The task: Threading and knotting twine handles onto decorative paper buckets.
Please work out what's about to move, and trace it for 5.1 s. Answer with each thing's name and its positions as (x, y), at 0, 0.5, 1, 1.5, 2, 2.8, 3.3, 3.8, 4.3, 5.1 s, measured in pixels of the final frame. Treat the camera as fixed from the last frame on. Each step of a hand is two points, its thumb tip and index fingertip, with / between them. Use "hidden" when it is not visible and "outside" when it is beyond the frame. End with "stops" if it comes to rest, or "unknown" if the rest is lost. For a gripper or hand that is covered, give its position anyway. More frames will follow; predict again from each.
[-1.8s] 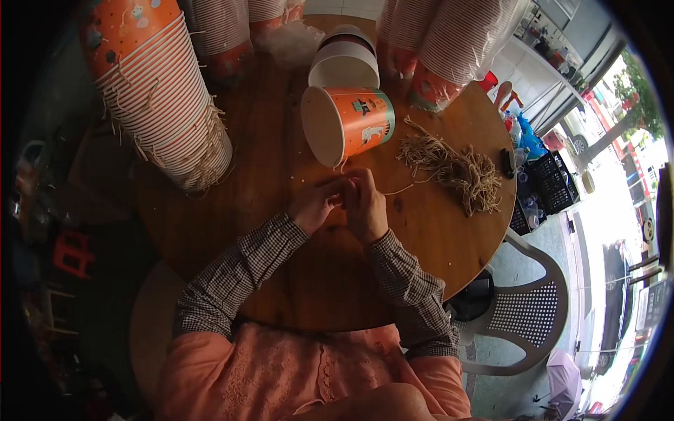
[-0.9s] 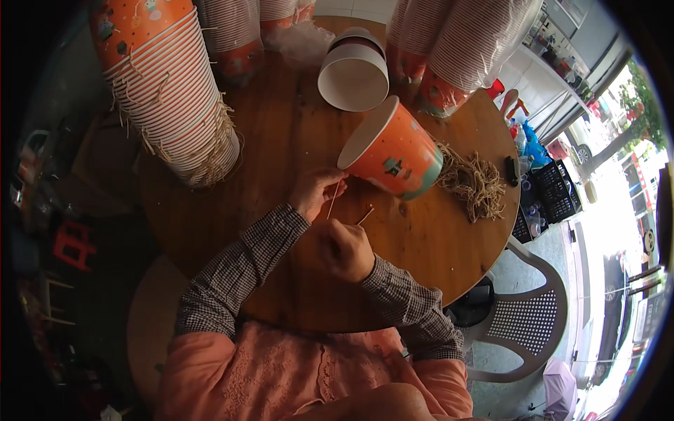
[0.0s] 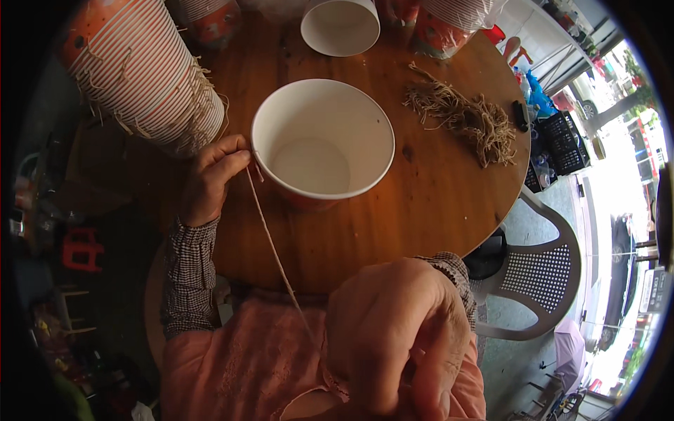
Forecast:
orange paper bucket: (321, 145) (337, 147) (348, 147) (332, 176) (339, 169) (352, 181) (346, 174) (347, 173) (345, 182) (344, 188)
strand of twine: (279, 263) (282, 272) (298, 269) (350, 139) (379, 126) (400, 127) (401, 127) (395, 132) (387, 130) (376, 130)
left hand: (249, 149)/(254, 162) (267, 144)/(262, 161) (284, 131)/(274, 142) (285, 137)/(282, 118) (296, 133)/(289, 121) (359, 117)/(357, 118) (378, 112)/(381, 115) (365, 110)/(368, 105) (377, 109)/(376, 96) (353, 120)/(356, 110)
right hand: outside/(391, 416) outside (444, 417)/(393, 409) (442, 95)/(436, 80) (508, 142)/(515, 133) (472, 90)/(465, 68) (453, 88)/(455, 69) (442, 76)/(442, 60) (417, 70)/(418, 51) (405, 138)/(400, 126)

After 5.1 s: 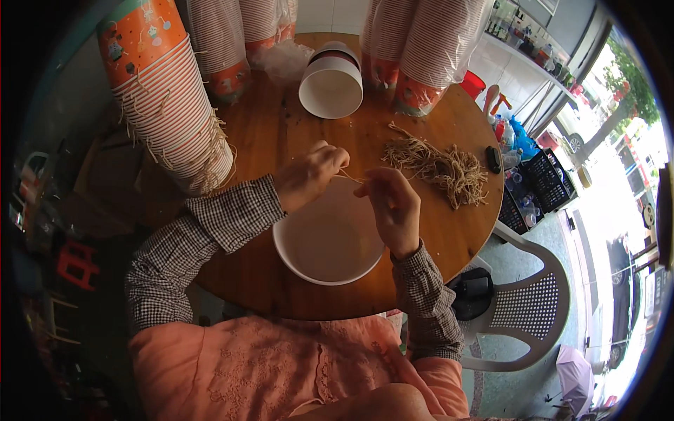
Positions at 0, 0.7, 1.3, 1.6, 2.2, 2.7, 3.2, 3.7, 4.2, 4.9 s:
orange paper bucket: (330, 229) (327, 233) (324, 221) (324, 221) (324, 221) (324, 221) (324, 221) (308, 222) (308, 231) (316, 241)
strand of twine: (353, 179) (372, 201) (331, 230) (345, 254) (345, 246) (344, 249) (340, 246) (353, 227) (347, 231) (350, 250)
left hand: (336, 172)/(338, 164) (360, 207)/(364, 186) (331, 299)/(332, 293) (329, 295)/(328, 289) (329, 288)/(323, 293) (333, 298)/(326, 307) (326, 299)/(322, 296) (323, 264)/(329, 248) (324, 268)/(333, 252) (330, 278)/(330, 269)
right hand: (374, 183)/(370, 174) (398, 178)/(391, 169) (384, 270)/(383, 256) (339, 300)/(340, 284) (347, 300)/(351, 297) (346, 312)/(349, 308) (340, 297)/(343, 294) (346, 269)/(345, 265) (344, 270)/(344, 267) (343, 284)/(346, 279)

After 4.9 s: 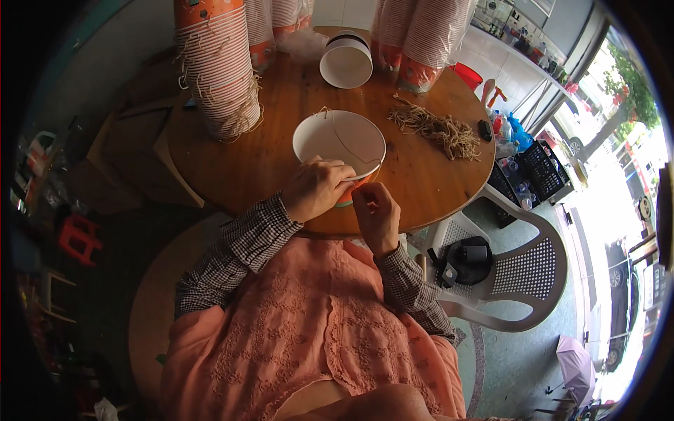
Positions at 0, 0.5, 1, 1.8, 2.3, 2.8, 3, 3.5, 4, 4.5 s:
strand of twine: (366, 161) (355, 166) (355, 168) (351, 162) (355, 165) (352, 163) (355, 163) (356, 161) (357, 161) (340, 148)
left hand: (349, 183)/(350, 175) (346, 188)/(341, 194) (350, 203)/(345, 200) (347, 183)/(349, 173) (346, 182)/(354, 169) (345, 181)/(348, 174) (347, 179)/(344, 173) (348, 179)/(348, 176) (346, 181)/(340, 178) (346, 177)/(342, 174)
right hand: (360, 192)/(362, 189) (364, 208)/(363, 207) (362, 209)/(365, 207) (361, 196)/(368, 195) (359, 191)/(364, 189) (355, 191)/(359, 188) (356, 191)/(361, 185) (359, 191)/(362, 183) (359, 189)/(362, 180) (366, 178)/(361, 166)

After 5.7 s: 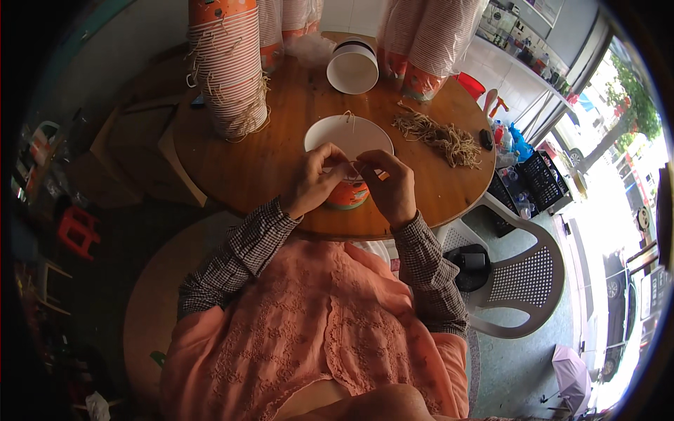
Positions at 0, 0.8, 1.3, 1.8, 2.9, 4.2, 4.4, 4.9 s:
orange paper bucket: (349, 157) (358, 166) (369, 179) (355, 157) (349, 162) stops
strand of twine: (352, 149) (373, 151) (385, 180) (380, 172) (352, 153) (356, 149) (360, 150) (362, 144)
left hand: (350, 165)/(350, 164) (357, 174)/(355, 172) (358, 179)/(359, 180) (354, 170)/(358, 174) (343, 163)/(341, 164) (336, 158)/(338, 153) (338, 163)/(340, 158) (342, 162)/(343, 160)
right hand: (364, 166)/(362, 159) (367, 164)/(376, 176) (394, 169)/(397, 156) (395, 148)/(397, 138) (380, 166)/(381, 161) (351, 170)/(359, 155) (357, 167)/(364, 155) (355, 168)/(359, 156)

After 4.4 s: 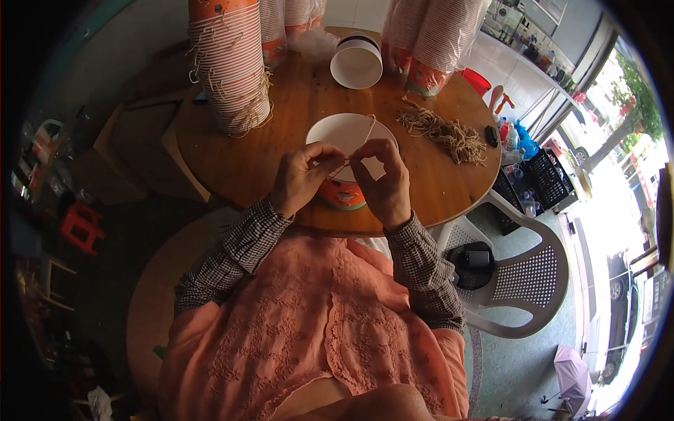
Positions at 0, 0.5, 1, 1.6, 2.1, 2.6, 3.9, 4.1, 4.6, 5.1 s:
orange paper bucket: (351, 158) (351, 159) (359, 162) (363, 163) (361, 163) (367, 165) (364, 169) (364, 168) (375, 170) (366, 156)
strand of twine: (361, 145) (364, 140) (360, 145) (368, 146) (369, 152) (368, 160) (388, 166) (388, 168) (356, 196) (386, 115)
left hand: (340, 159)/(342, 154) (343, 158)/(344, 156) (341, 153)/(348, 158) (344, 164)/(350, 157) (342, 159)/(344, 156) (336, 161)/(335, 153) (344, 189)/(341, 188) (345, 192)/(343, 191) (343, 186)/(343, 179) (354, 148)/(349, 147)
right hand: (358, 163)/(365, 151) (357, 164)/(360, 151) (351, 166)/(353, 155) (360, 160)/(357, 153) (367, 160)/(368, 160) (378, 165)/(380, 160) (412, 135)/(416, 131) (419, 137)/(422, 133) (391, 211)/(398, 197) (379, 234)/(374, 221)

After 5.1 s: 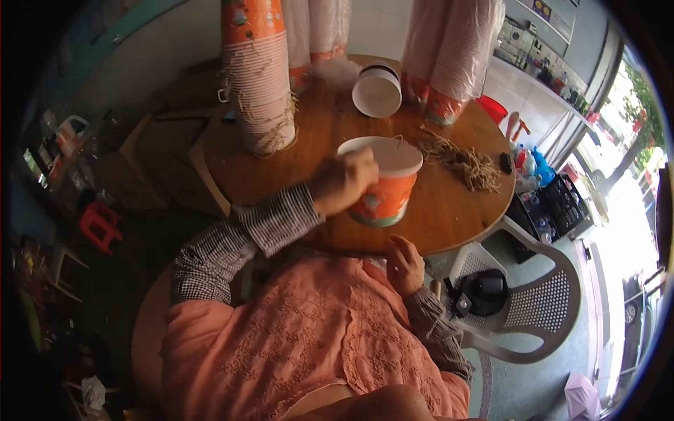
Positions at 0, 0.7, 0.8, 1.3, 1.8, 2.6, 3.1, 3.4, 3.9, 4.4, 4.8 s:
orange paper bucket: (381, 179) (246, 1) (249, 10) (243, 19) (243, 19) (243, 19) (243, 19) (243, 19) hidden hidden hidden
strand of twine: (398, 141) (244, 12) (247, 23) (213, 52) (213, 52) (213, 52) (213, 52) (213, 52) hidden hidden hidden
orange paper bucket: (376, 95) (376, 95) (376, 95) (376, 95) (376, 95) (374, 94) (361, 120) (359, 130) (365, 82) stops
left hand: (371, 172)/(366, 171) (211, 9)/(213, 9) (212, 24)/(214, 24) (283, 116)/(277, 122) (337, 126)/(331, 115) (351, 105)/(346, 105) (340, 131)/(336, 127) (333, 145)/(329, 136) (303, 125)/(422, 162) (283, 159)/(429, 240) (357, 157)/(495, 262)
right hand: (394, 255)/(389, 242) (396, 254)/(394, 242) (396, 255)/(394, 243) (398, 212)/(397, 206) (401, 150)/(401, 146) (393, 109)/(398, 108) (414, 132)/(415, 128) (432, 163)/(432, 163) (404, 161)/(405, 160) stops

